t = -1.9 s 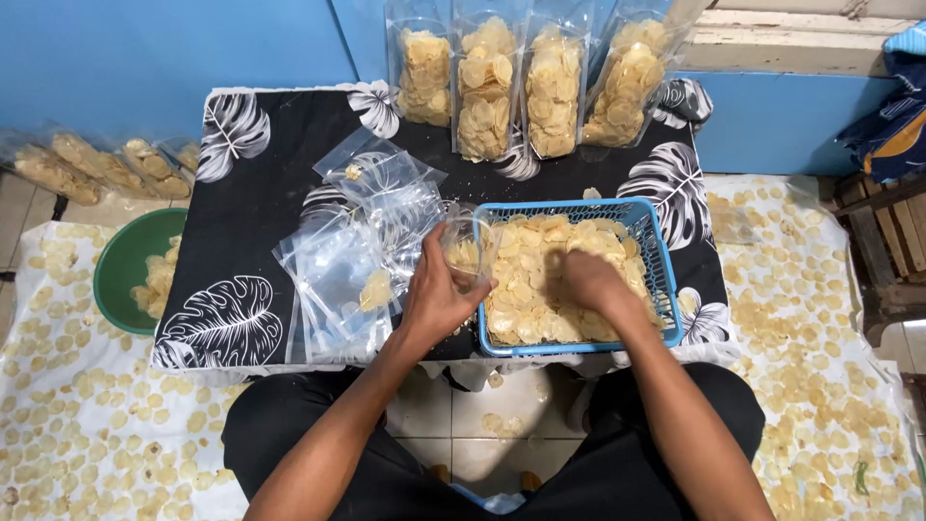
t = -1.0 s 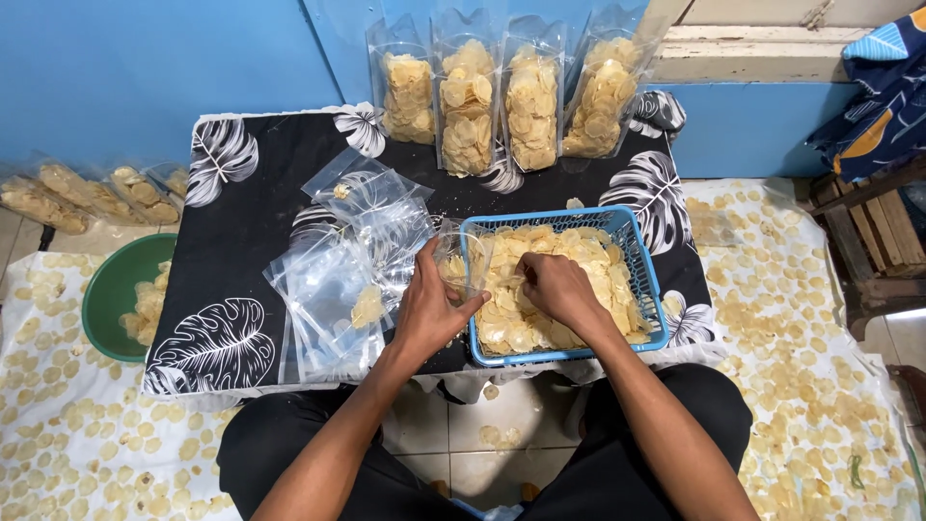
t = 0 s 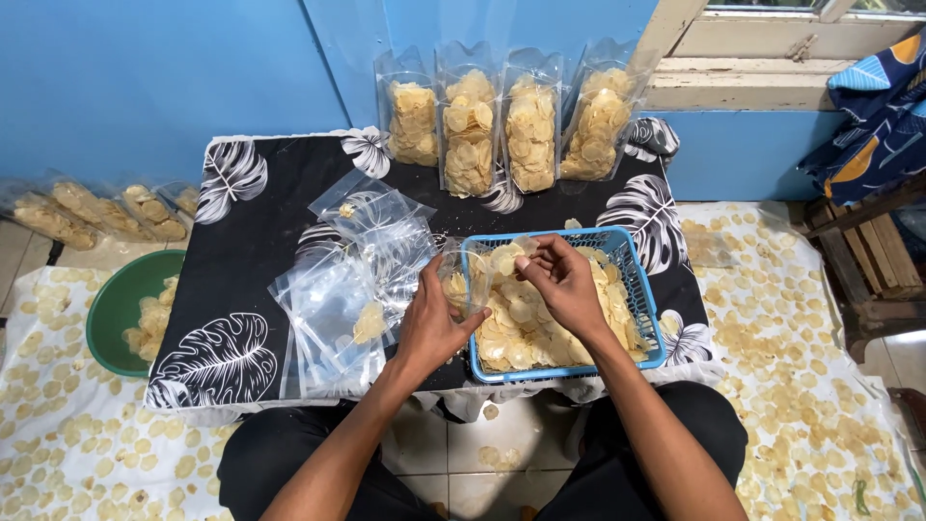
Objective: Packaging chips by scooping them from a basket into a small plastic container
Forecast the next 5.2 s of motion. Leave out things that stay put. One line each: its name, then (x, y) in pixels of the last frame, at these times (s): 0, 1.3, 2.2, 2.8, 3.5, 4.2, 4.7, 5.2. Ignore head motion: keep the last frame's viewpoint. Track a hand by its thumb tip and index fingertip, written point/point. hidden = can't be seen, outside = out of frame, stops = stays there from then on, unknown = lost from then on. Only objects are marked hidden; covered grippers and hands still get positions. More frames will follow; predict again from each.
clear plastic pouch partly filled with chips: (462, 282) (466, 282) (464, 283) (467, 283) (465, 285) (428, 266) (446, 281) (456, 284)
pinch of yellow chips: (506, 259) (480, 267) hidden hidden hidden hidden hidden hidden
pinch of yellow chips: hidden hidden hidden (495, 260) (461, 286) hidden hidden hidden
left hand: (482, 313)/(440, 258) (484, 314)/(443, 258) (483, 313)/(443, 258) (484, 314)/(445, 258) (481, 315)/(441, 260) (455, 284)/(407, 250) (468, 303)/(425, 260) (476, 312)/(430, 258)
right hand: (520, 261)/(521, 247) (493, 264)/(487, 257) (532, 309)/(525, 308) (508, 260)/(504, 254) (514, 256)/(505, 244) (546, 283)/(541, 262) (514, 271)/(516, 263) (547, 269)/(540, 262)

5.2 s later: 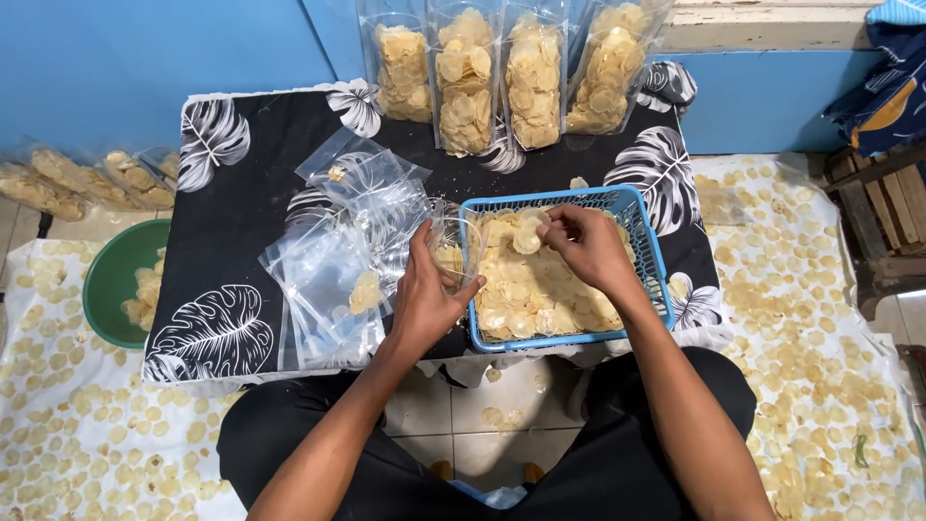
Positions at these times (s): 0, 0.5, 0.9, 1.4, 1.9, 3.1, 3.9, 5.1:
pinch of yellow chips: (528, 236) (528, 242) (522, 232) (490, 237) (459, 245) hidden hidden hidden
pinch of yellow chips: hidden hidden hidden hidden hidden (522, 242) (489, 253) hidden
left hand: (475, 281)/(425, 224) (478, 282)/(429, 222) (483, 284)/(432, 224) (487, 287)/(434, 223) (482, 287)/(432, 224) (477, 285)/(428, 225) (483, 286)/(439, 223) (459, 268)/(413, 221)
right hand: (551, 234)/(543, 226) (540, 240)/(540, 228) (538, 236)/(531, 216) (501, 241)/(499, 231) (530, 212)/(522, 208) (531, 245)/(532, 243) (499, 232)/(487, 216) (596, 243)/(604, 227)

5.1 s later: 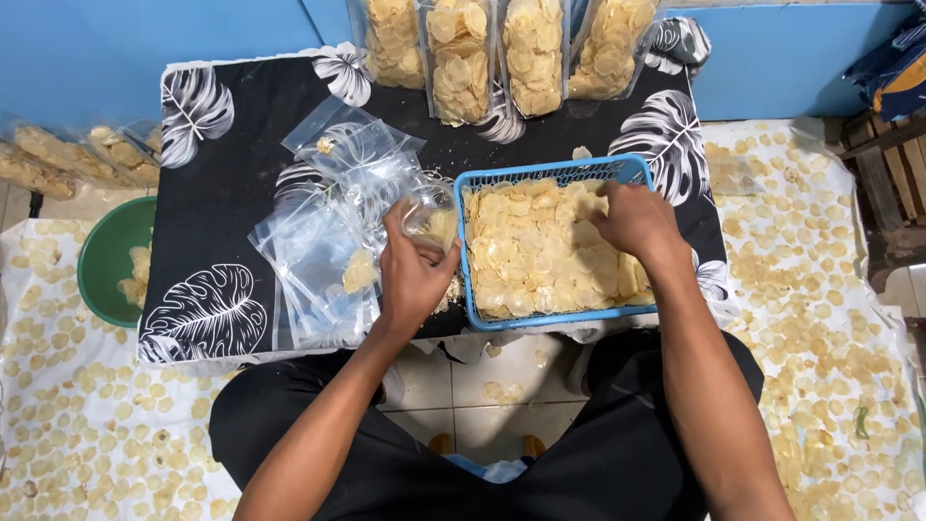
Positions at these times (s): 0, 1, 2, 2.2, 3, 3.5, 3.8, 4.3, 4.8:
clear plastic pouch partly filled with chips: (430, 226) (442, 222) (445, 227) (446, 228) stops
pinch of yellow chips: hidden hidden (562, 223) (567, 219) (471, 225) hidden hidden hidden hidden
pinch of yellow chips: hidden hidden hidden hidden hidden hidden (539, 226) (524, 201) hidden
left hand: (451, 247)/(401, 198) (467, 252)/(420, 202) (472, 263)/(425, 212) (475, 264)/(429, 211) (476, 263)/(437, 209) stops
right hand: (597, 217)/(605, 201) (535, 255)/(541, 203) (563, 232)/(562, 220) (566, 230)/(566, 217) (477, 225)/(473, 180) (559, 233)/(550, 213) (551, 238)/(547, 224) (531, 193)/(546, 171) (537, 175)/(533, 165)

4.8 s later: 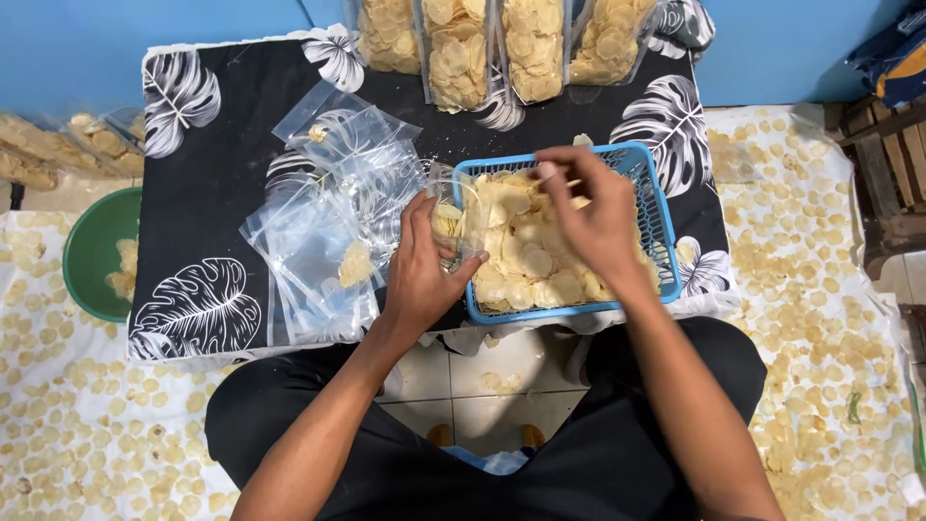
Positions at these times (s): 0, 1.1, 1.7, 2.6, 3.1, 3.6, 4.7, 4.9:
clear plastic pouch partly filled with chips: (454, 220) (447, 215) (448, 215) (449, 216) (449, 218) (433, 203) (448, 219) (446, 217)
pinch of yellow chips: hidden (557, 225) (566, 231) (528, 231) (443, 222) hidden hidden hidden
left hand: (481, 257)/(438, 199) (466, 249)/(426, 201) (466, 250)/(428, 201) (467, 248)/(430, 200) (478, 255)/(430, 201) (449, 240)/(414, 200) (469, 244)/(428, 207) (476, 249)/(426, 208)
right hand: (543, 165)/(539, 154) (569, 222)/(567, 214) (574, 235)/(577, 228) (543, 233)/(538, 225) (535, 182)/(532, 162) (563, 246)/(562, 235) (487, 205)/(489, 187) (499, 198)/(495, 173)

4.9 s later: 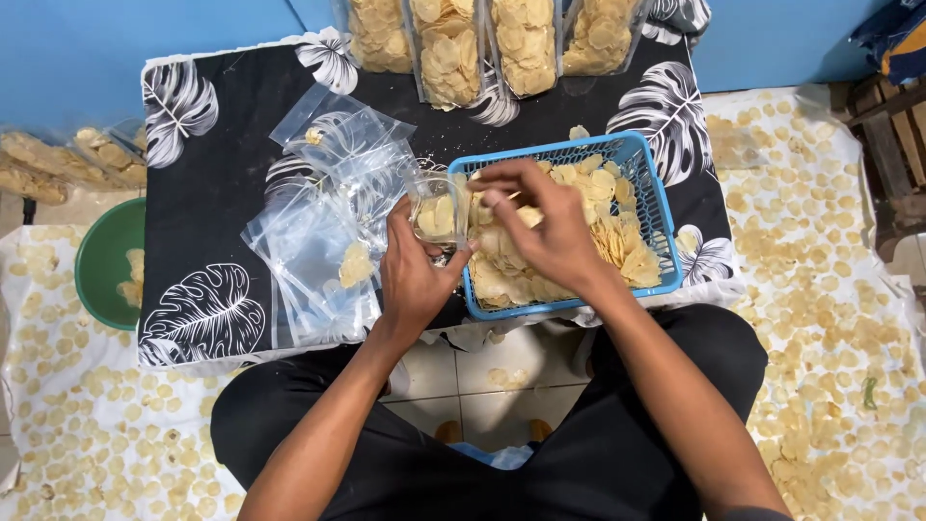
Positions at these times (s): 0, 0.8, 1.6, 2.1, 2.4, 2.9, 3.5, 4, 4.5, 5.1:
pinch of yellow chips: hidden hidden hidden hidden (554, 220) (546, 215) (450, 205) hidden hidden hidden
left hand: (470, 244)/(418, 206) (467, 238)/(393, 188) (470, 241)/(404, 189) (479, 249)/(405, 188) (463, 252)/(407, 195) (466, 254)/(410, 194) (475, 258)/(408, 186) (465, 233)/(381, 175) (484, 238)/(409, 171) (471, 252)/(410, 178)
right hand: (487, 193)/(482, 168) (612, 251)/(631, 237) (560, 228)/(565, 191) (562, 231)/(561, 212) (570, 223)/(571, 223) (557, 210)/(556, 215) (463, 196)/(458, 190) (547, 185)/(540, 166) (530, 237)/(520, 207) (521, 229)/(517, 209)

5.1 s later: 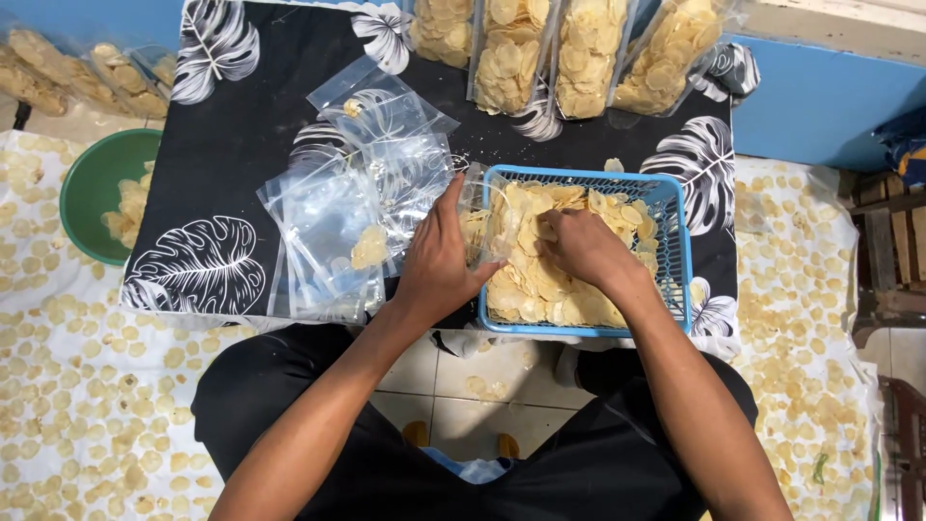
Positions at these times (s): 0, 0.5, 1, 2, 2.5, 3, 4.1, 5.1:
pinch of yellow chips: hidden hidden hidden hidden (567, 199) (510, 231) (474, 223) hidden
right hand: (548, 248)/(546, 227) (564, 235)/(568, 227) (573, 234)/(564, 211) (557, 249)/(553, 225) (579, 206)/(581, 191) (542, 223)/(517, 210) (560, 227)/(566, 206) (606, 225)/(606, 220)

